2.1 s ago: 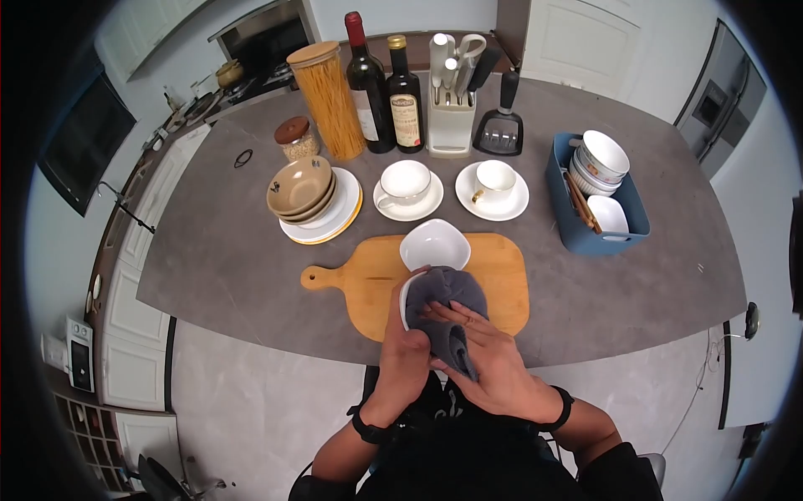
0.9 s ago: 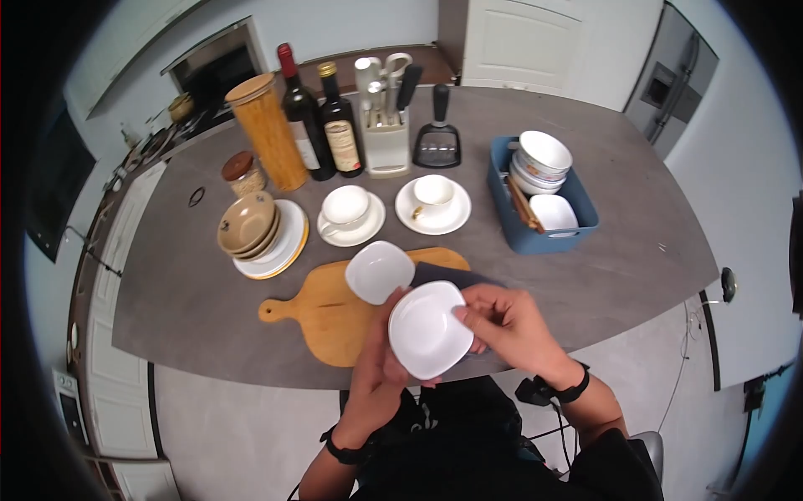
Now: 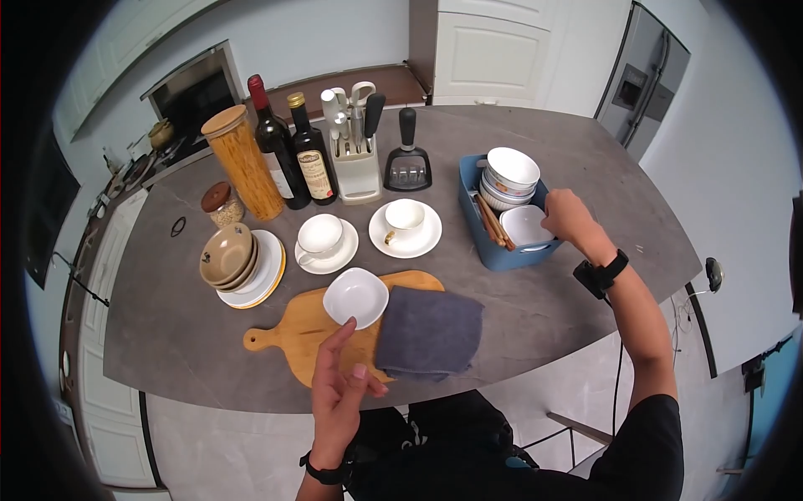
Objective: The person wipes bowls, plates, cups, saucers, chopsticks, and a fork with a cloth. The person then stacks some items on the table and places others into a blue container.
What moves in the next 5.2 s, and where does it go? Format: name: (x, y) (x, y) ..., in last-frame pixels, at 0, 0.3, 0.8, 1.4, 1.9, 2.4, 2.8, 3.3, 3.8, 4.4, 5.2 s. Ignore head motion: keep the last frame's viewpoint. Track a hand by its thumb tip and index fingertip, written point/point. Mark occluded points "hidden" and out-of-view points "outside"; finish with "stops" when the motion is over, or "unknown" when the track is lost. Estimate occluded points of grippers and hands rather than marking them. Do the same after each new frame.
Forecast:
small white square bowl: (355, 298) (355, 298) (355, 298) (365, 325) (373, 331) (358, 299) (382, 326) (342, 345) (327, 342) (343, 345) (536, 205)
dark gray cloth: (429, 332) (429, 332) (429, 332) (394, 335) (402, 295) (393, 353) (407, 365) (381, 304) (386, 355) (411, 329) (411, 329)
left hand: (362, 366)/(350, 328) (366, 365)/(352, 328) (351, 336)/(358, 316) (371, 356)/(364, 328) (370, 371)/(357, 352) (363, 346)/(370, 321) (372, 375)/(333, 345) (293, 352)/(343, 318) (291, 355)/(328, 329) (301, 353)/(330, 320) (363, 361)/(370, 322)
right hand: (553, 220)/(552, 216) (551, 217)/(547, 212) (427, 365)/(424, 308) (416, 379)/(395, 330) (406, 290)/(387, 299) (393, 332)/(377, 343) (396, 324)/(388, 334) (381, 351)/(372, 301) (404, 335)/(396, 328) (404, 327)/(395, 309) (558, 189)/(560, 185)

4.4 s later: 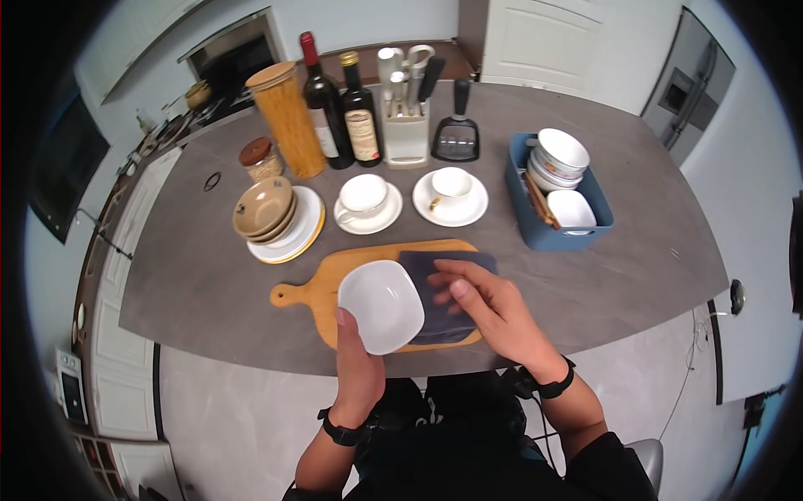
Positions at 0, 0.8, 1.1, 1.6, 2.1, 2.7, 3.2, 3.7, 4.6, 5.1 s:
small white square bowl: (380, 306) (585, 189) (573, 205) (575, 211) stops
bunch of wooden chopsticks and a fork: (540, 200) (540, 200) (540, 200) (540, 200) (540, 200) (541, 208) (549, 177) (426, 240) (414, 291) (403, 285)
left hand: (335, 309)/(367, 280) (402, 323)/(410, 285) (410, 327)/(401, 289) (421, 334)/(404, 291) (427, 338)/(405, 292) (432, 344)/(407, 293) (424, 341)/(404, 292) (416, 299)/(436, 308) (408, 326)/(429, 331) (399, 333)/(412, 328)
right hand: (447, 293)/(438, 274) (607, 177)/(609, 173) (593, 196)/(593, 192) (563, 195)/(553, 181) (570, 205)/(545, 196) (507, 203)/(536, 211) (530, 175)/(535, 183) (407, 252)/(412, 250) (421, 266)/(383, 256) (407, 289)/(371, 286)

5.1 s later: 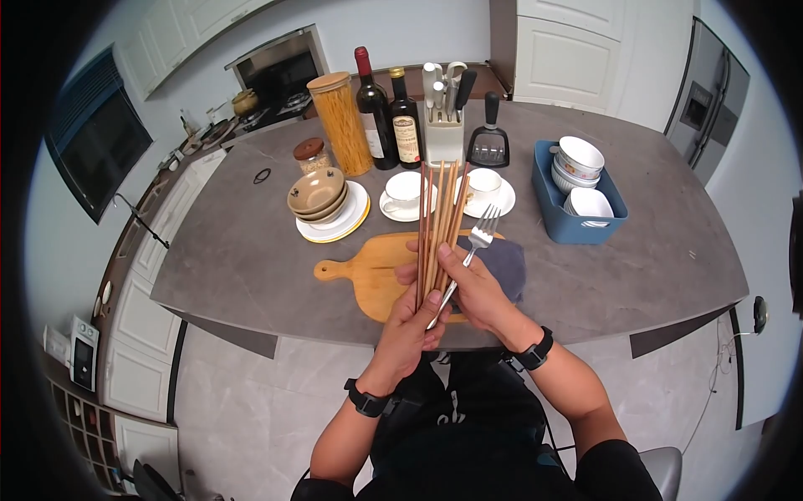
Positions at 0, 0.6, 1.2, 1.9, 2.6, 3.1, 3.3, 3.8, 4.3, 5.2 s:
dark gray cloth: (499, 267) (499, 267) (477, 273) (453, 261) (443, 274) (449, 282) (453, 282) (478, 284) (477, 285) (467, 283)
bunch of wooden chopsticks and a fork: (440, 240) (429, 237) (400, 237) (436, 249) (460, 264) (474, 265) (472, 263) (480, 255) (459, 252) (471, 254)
left hand: (434, 289)/(445, 288) (429, 290)/(438, 288) (390, 281)/(414, 289) (426, 293)/(448, 309) (441, 314)/(454, 344) (442, 308)/(463, 346) (449, 314)/(463, 348) (458, 314)/(453, 330) (447, 305)/(456, 306) (454, 321)/(458, 332)
right hand: (444, 244)/(412, 248) (433, 258)/(408, 260) (478, 291)/(488, 273) (486, 263)/(454, 256) (462, 274)/(445, 281) (468, 283)/(456, 281) (473, 282)/(459, 276) (476, 275)/(472, 257) (494, 285)/(460, 276) (460, 272)/(453, 271)

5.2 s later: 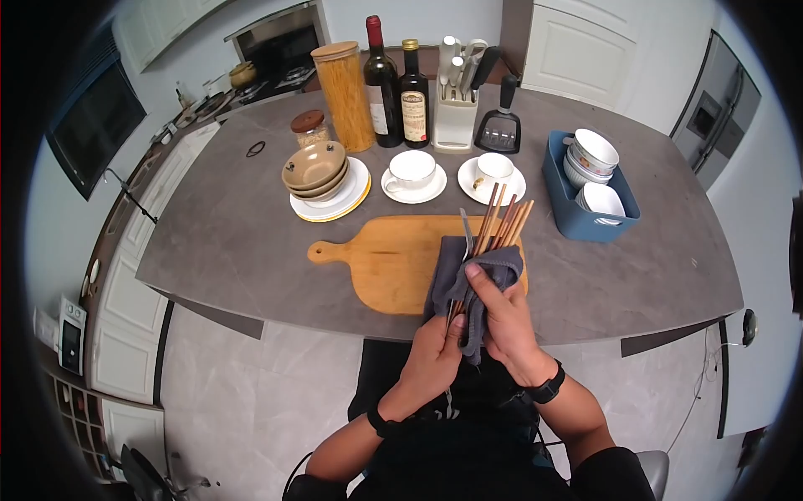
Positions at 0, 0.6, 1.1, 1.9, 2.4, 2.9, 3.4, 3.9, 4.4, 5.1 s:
dark gray cloth: (479, 276) (515, 239) (502, 215) (475, 265) stops
bunch of wooden chopsticks and a fork: (486, 244) (460, 260) (373, 235) (558, 263) (590, 195) (586, 170) (575, 185) (581, 197) stops
left hand: (462, 316)/(463, 327) (445, 326)/(461, 339) (381, 297)/(408, 302) (445, 314)/(476, 295) (415, 309)/(420, 288) (367, 255)/(364, 244) (365, 257)/(362, 247) (363, 257)/(361, 248) (365, 255)/(362, 245) (374, 255)/(373, 246)
right hand: (475, 264)/(465, 262) (520, 219)/(501, 213) (506, 231)/(502, 197) (538, 255)/(532, 254) (565, 218)/(568, 232) (584, 189)/(593, 190) (578, 187)/(578, 189) (610, 224)/(616, 203) (528, 351)/(544, 328) (526, 348)/(540, 324)

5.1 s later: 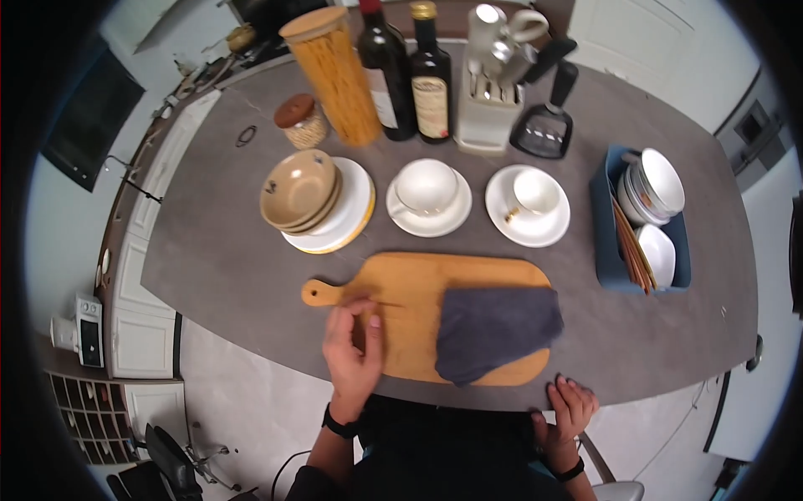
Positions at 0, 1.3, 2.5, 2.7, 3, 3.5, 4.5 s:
dark gray cloth: (494, 328) (481, 372) (466, 373) (466, 361) (455, 344) (463, 369) (532, 340)
left hand: (374, 318)/(372, 307) (435, 368)/(443, 337) (452, 358)/(471, 337) (439, 336)/(465, 321) (427, 322)/(468, 304) (447, 359)/(467, 328) (292, 224)/(293, 201)
right hand: (531, 414)/(552, 388) (557, 336)/(501, 329) (463, 350)/(462, 333) (469, 364)/(465, 334) (464, 408)/(449, 382) (468, 420)/(486, 353) (575, 355)/(550, 323)

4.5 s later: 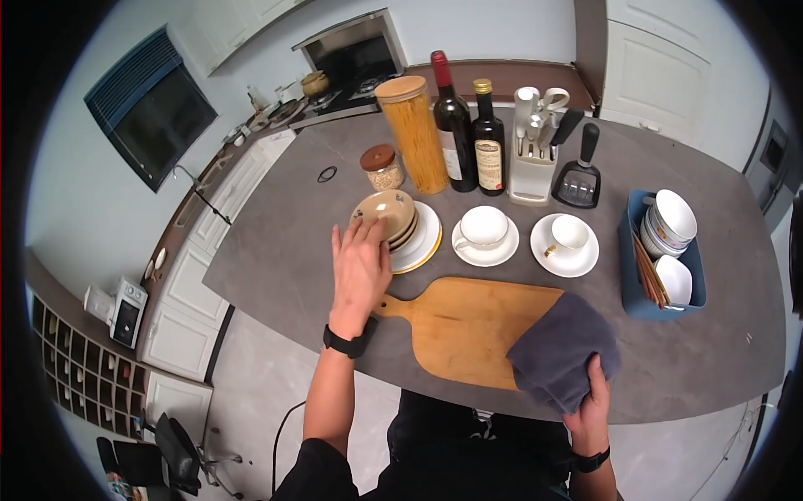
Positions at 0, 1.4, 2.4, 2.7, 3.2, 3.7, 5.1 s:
dark gray cloth: (563, 352) (511, 362) (533, 363) (460, 363) (492, 445) (509, 363) (513, 371)
brown ceramic bowl: (383, 215) (492, 401) (509, 332) (522, 333) (494, 364) (465, 395) (504, 411)
left hand: (381, 239)/(383, 222) (491, 411)/(490, 396) (499, 384)/(499, 372) (513, 392)/(528, 370) (473, 394)/(482, 342) (440, 356)/(489, 334) (494, 409)/(502, 362)
right hand: (597, 357)/(579, 336) (494, 389)/(496, 343) (512, 381)/(504, 353) (532, 367)/(519, 347) (506, 397)/(494, 384) (506, 391)/(486, 359) (524, 387)/(517, 345)

